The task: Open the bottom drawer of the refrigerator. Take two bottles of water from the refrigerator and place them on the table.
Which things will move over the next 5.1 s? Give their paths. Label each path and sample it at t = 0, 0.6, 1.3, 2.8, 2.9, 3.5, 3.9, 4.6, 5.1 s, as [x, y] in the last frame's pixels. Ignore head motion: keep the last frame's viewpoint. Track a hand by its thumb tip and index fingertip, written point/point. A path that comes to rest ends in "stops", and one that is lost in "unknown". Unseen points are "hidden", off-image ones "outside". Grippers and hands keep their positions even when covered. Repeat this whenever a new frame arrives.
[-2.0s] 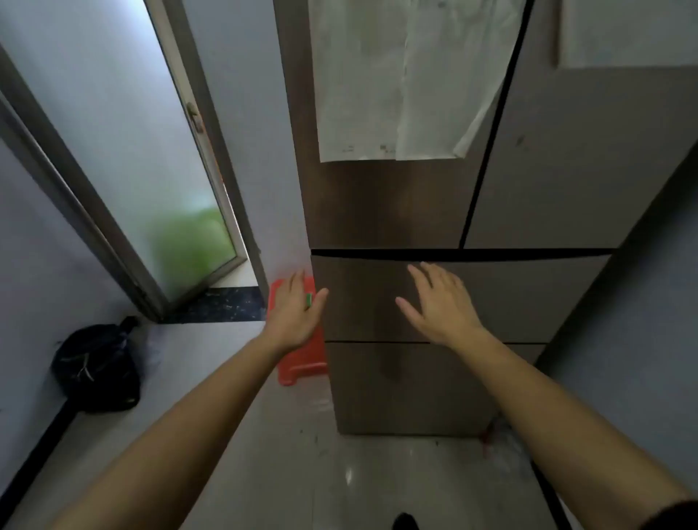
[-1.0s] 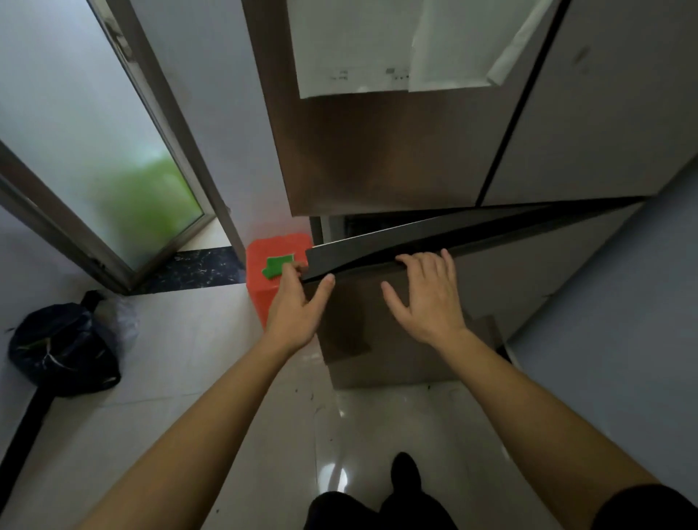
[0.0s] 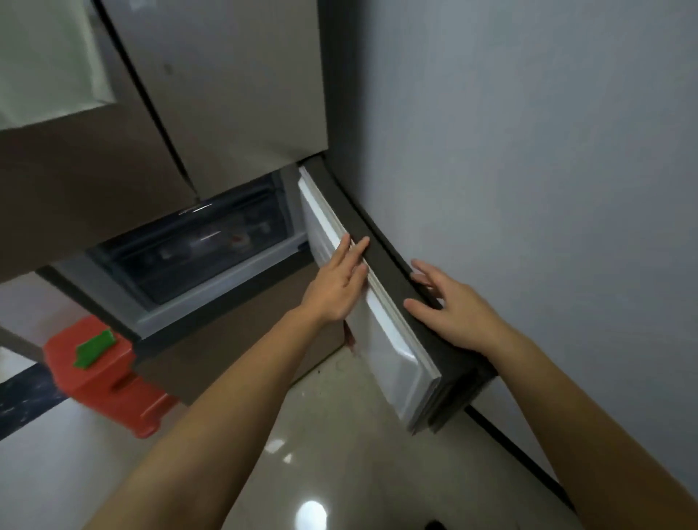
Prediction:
refrigerator compartment door: [376, 301] [427, 264] [384, 232] stops
clear plastic refrigerator drawer: [199, 247] [199, 247] [199, 247] [235, 264] [240, 270] stops
water bottle with white cap: hidden hidden hidden [222, 251] [222, 251] [222, 251] [225, 266] [230, 241] [248, 221]
water bottle with white cap: hidden hidden hidden [215, 251] [215, 251] [215, 251] [215, 251] [190, 255] [177, 246]
left hand: [364, 262]/[366, 237] [414, 258]/[431, 210] [211, 278]/[184, 270] [195, 290]/[207, 291] [199, 298]/[212, 300] [184, 285]/[186, 302] [179, 270]/[172, 280] [169, 260]/[175, 267] [173, 237]/[163, 240]
right hand: [402, 301]/[406, 264] [490, 242]/[496, 227] [262, 262]/[268, 243] [252, 255]/[250, 261] [257, 260]/[256, 267] [245, 246]/[257, 251] [229, 282]/[222, 266] [245, 268]/[246, 249] [248, 246]/[255, 222]

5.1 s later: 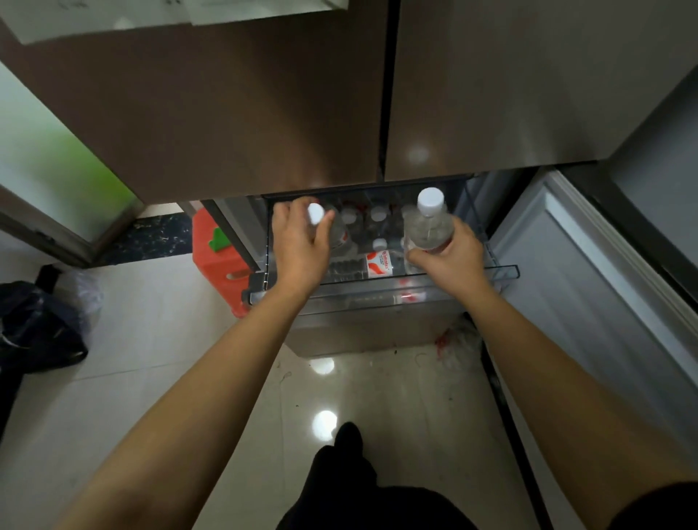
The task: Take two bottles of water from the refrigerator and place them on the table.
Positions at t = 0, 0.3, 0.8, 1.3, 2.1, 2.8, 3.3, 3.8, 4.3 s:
water bottle with white cap: [428, 233] [430, 239] [428, 235] [421, 254] hidden hidden hidden hidden hidden
water bottle with white cap: [329, 233] [320, 229] [324, 227] [270, 271] hidden hidden hidden hidden hidden
left hand: [329, 213]/[315, 207] [316, 214]/[299, 222] [344, 226]/[324, 223] [303, 257]/[234, 225] unknown
right hand: [407, 254]/[430, 221] [408, 257]/[433, 226] [409, 254]/[437, 226] [390, 266]/[434, 210] unknown

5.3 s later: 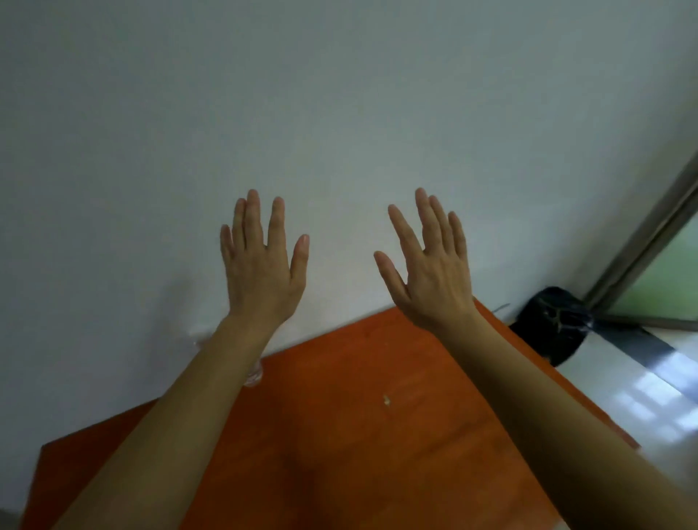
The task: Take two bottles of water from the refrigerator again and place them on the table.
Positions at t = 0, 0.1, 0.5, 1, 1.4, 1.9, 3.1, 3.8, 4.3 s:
left hand: [302, 236]/[275, 202] [392, 248]/[361, 209] outside unknown
right hand: [380, 252]/[395, 206] [466, 271]/[489, 222] outside unknown

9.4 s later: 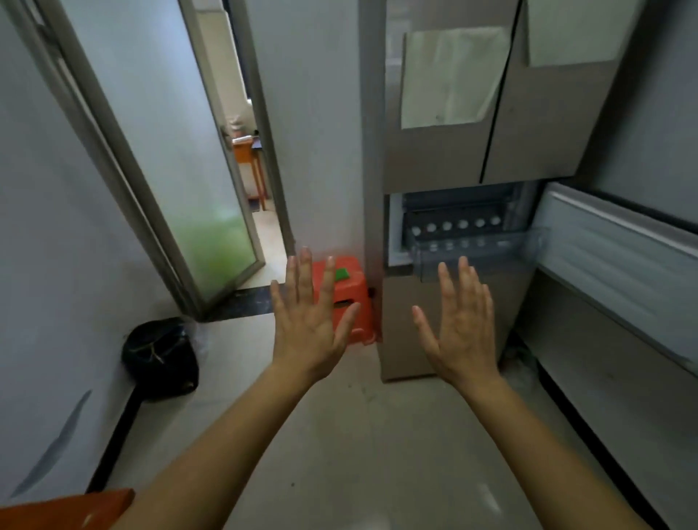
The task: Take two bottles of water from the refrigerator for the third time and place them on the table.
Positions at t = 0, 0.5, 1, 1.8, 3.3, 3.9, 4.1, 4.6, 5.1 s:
water bottle with white cap: [447, 232] [447, 232] [447, 232] [447, 232] [463, 223] [452, 234] [450, 230] [455, 200] [395, 278]
water bottle with white cap: [480, 228] [480, 228] [480, 228] [480, 228] [500, 217] [496, 230] [495, 226] [501, 188] [439, 241]
left hand: [354, 306]/[326, 259] [489, 228]/[474, 198] [500, 217]/[484, 201] [462, 227]/[451, 221] [470, 217]/[461, 212] [468, 231]/[444, 230] [465, 228]/[442, 223] [471, 198]/[443, 189] [411, 268]/[371, 262]
right hand: [419, 309]/[447, 266] [546, 243]/[570, 214] [546, 216]/[552, 202] [479, 226]/[476, 219] [497, 211]/[498, 207] [488, 232]/[503, 221] [489, 227]/[503, 220] [493, 199]/[504, 176] [429, 262]/[425, 220]

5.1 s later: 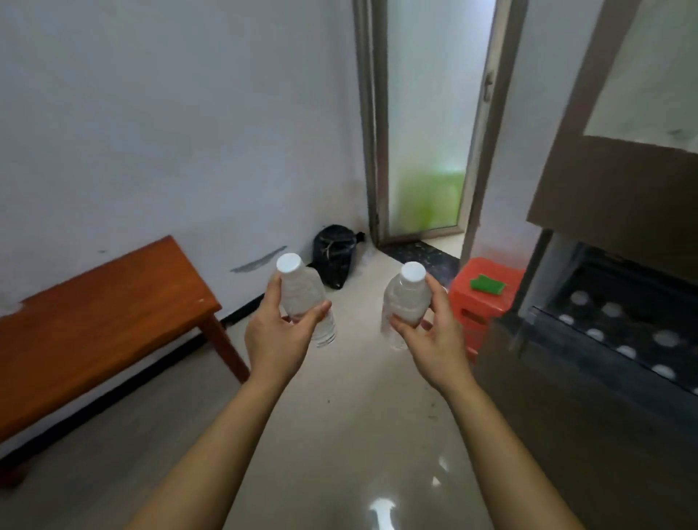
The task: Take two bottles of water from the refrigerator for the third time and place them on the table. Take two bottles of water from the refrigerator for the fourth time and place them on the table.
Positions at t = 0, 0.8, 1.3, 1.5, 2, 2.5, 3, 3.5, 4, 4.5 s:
water bottle with white cap: [304, 299] outside outside outside outside outside outside outside hidden hidden
water bottle with white cap: [405, 305] [6, 346] [0, 264] outside [12, 259] [19, 263] [13, 258] outside hidden hidden
left hand: [328, 304]/[290, 269] outside outside outside outside outside outside outside [70, 202]/[81, 175] [209, 311]/[233, 263]
right hand: [391, 320]/[417, 271] [3, 359]/[17, 316] outside/[6, 243] outside [11, 269]/[19, 249] [23, 268]/[18, 252] [8, 260]/[19, 241] [1, 226]/[17, 204] [111, 222]/[127, 193] [271, 358]/[306, 344]

